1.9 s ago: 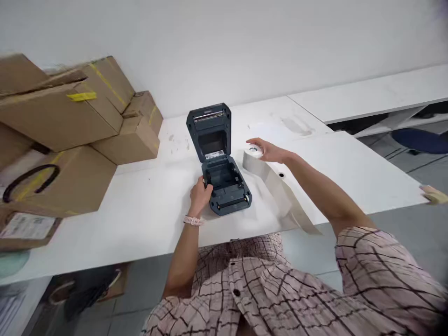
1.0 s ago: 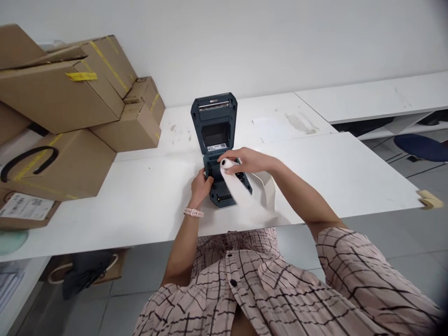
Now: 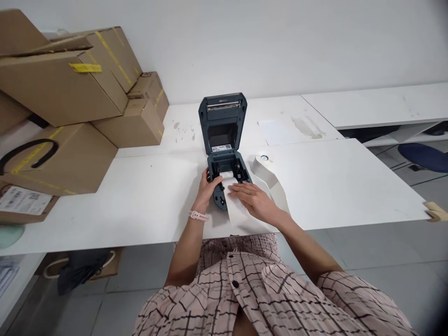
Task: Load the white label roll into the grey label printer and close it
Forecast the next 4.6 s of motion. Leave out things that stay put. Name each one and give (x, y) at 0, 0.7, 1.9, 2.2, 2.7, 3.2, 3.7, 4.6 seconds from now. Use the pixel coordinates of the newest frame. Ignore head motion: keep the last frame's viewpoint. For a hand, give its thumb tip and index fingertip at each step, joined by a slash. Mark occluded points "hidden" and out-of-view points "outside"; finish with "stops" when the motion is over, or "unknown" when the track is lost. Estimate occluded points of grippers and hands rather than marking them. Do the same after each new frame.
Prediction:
left hand: (221, 176)/(213, 166) (222, 175)/(213, 166) (223, 192)/(211, 179) (228, 194)/(214, 179) (235, 214)/(233, 229) (215, 210)/(219, 218) (202, 186)/(202, 170) (217, 177)/(212, 165)
right hand: (241, 197)/(226, 196) (242, 202)/(228, 199) (246, 187)/(255, 167) (246, 187)/(251, 171) (247, 186)/(251, 171) (239, 194)/(234, 182) (260, 184)/(262, 158) (231, 173)/(225, 175)

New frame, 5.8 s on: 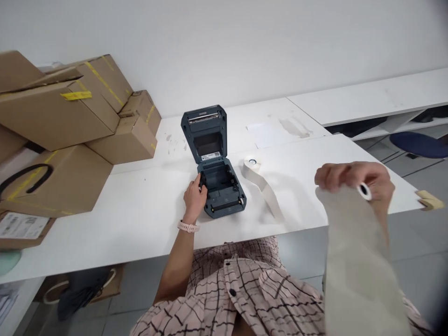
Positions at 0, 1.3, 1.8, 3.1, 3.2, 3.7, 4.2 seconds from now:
large white label roll: (251, 167) (240, 155) (218, 180) stops
small white paper roll: (346, 191) hidden (282, 175) stops
left hand: (202, 186)/(199, 173) (202, 187)/(195, 170) (202, 187)/(194, 170) (220, 204)/(200, 187) (219, 205)/(199, 189) (210, 196)/(197, 187) (214, 199)/(205, 186)
right hand: (341, 179)/(327, 181) (237, 170)/(233, 162) (217, 191)/(211, 177) (223, 98)/(215, 101) (229, 106)/(217, 108) (232, 192)/(238, 171) (234, 194)/(238, 176)

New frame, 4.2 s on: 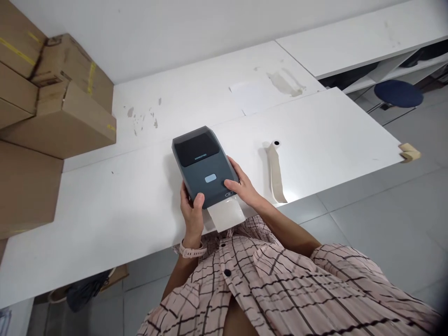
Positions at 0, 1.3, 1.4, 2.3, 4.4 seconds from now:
left hand: (200, 190)/(187, 174) (196, 203)/(179, 184) (199, 204)/(182, 186) (187, 174)/(179, 168) (188, 175)/(183, 166)
right hand: (224, 181)/(226, 156) (217, 197)/(215, 178) (234, 190)/(238, 165) (186, 99)/(191, 49) (280, 154)/(267, 147)

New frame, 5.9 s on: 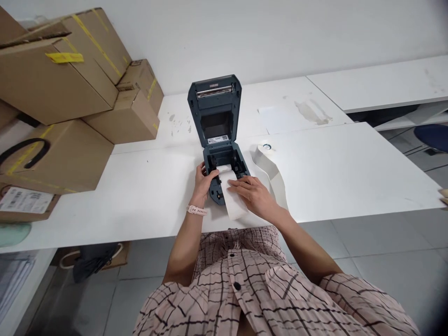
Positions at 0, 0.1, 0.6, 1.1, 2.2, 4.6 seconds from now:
small white paper roll: (225, 170) (225, 170) (227, 172) (227, 172) hidden (318, 172)
left hand: (218, 170)/(208, 162) (218, 170)/(208, 162) (226, 184)/(212, 171) unknown
right hand: (239, 192)/(226, 191) (239, 193)/(226, 191) (243, 177)/(234, 167) (253, 98)/(233, 102) (243, 181)/(248, 163) (318, 177)/(314, 169)

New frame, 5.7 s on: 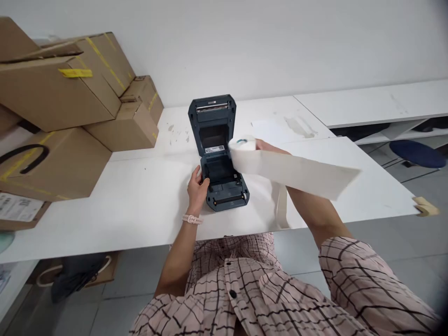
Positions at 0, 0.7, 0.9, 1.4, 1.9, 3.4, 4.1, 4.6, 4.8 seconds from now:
large white label roll: (243, 153) (219, 174) stops
left hand: (209, 178)/(200, 166) (207, 177)/(201, 166) (207, 177)/(202, 166) (208, 176)/(202, 167) (210, 176)/(203, 166) (207, 190)/(197, 177) (218, 207)/(206, 197) (230, 218)/(224, 232) (207, 211)/(210, 216)
right hand: (238, 168)/(232, 155) (220, 184)/(213, 172) (222, 205)/(218, 191) (220, 210)/(217, 193) (221, 210)/(216, 193) (241, 185)/(249, 166) (240, 187)/(243, 172) (239, 192)/(240, 175) (229, 197)/(223, 185)

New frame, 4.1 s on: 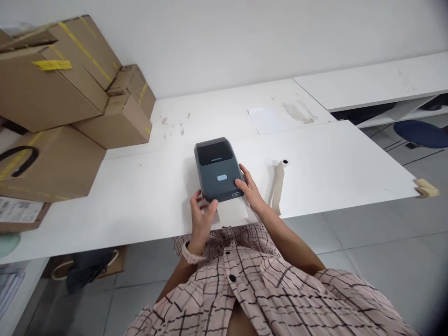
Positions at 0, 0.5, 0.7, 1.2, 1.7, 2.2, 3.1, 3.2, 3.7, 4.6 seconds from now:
large white label roll: (215, 164) (215, 164) (215, 164) (215, 164) (215, 164) (215, 164) (253, 146) (253, 151) stops
small white paper roll: (283, 165) (283, 165) (283, 165) (283, 165) (283, 165) (283, 165) (283, 165) (283, 165) (281, 167) (214, 170)
left hand: (214, 199)/(202, 190) (226, 210)/(222, 224) (204, 204)/(208, 208) (201, 191)/(198, 179) (193, 163)/(188, 153) (203, 173)/(200, 164) (202, 174)/(201, 164) (202, 174)/(201, 165) (202, 174)/(200, 164) (206, 172)/(202, 162)
right hand: (236, 178)/(240, 162) (234, 184)/(235, 166) (224, 190)/(218, 178) (244, 193)/(247, 172) (236, 142)/(236, 117) (206, 136)/(206, 99) (253, 153)/(247, 136) (253, 155)/(248, 140) (284, 170)/(279, 164) (218, 179)/(215, 181)

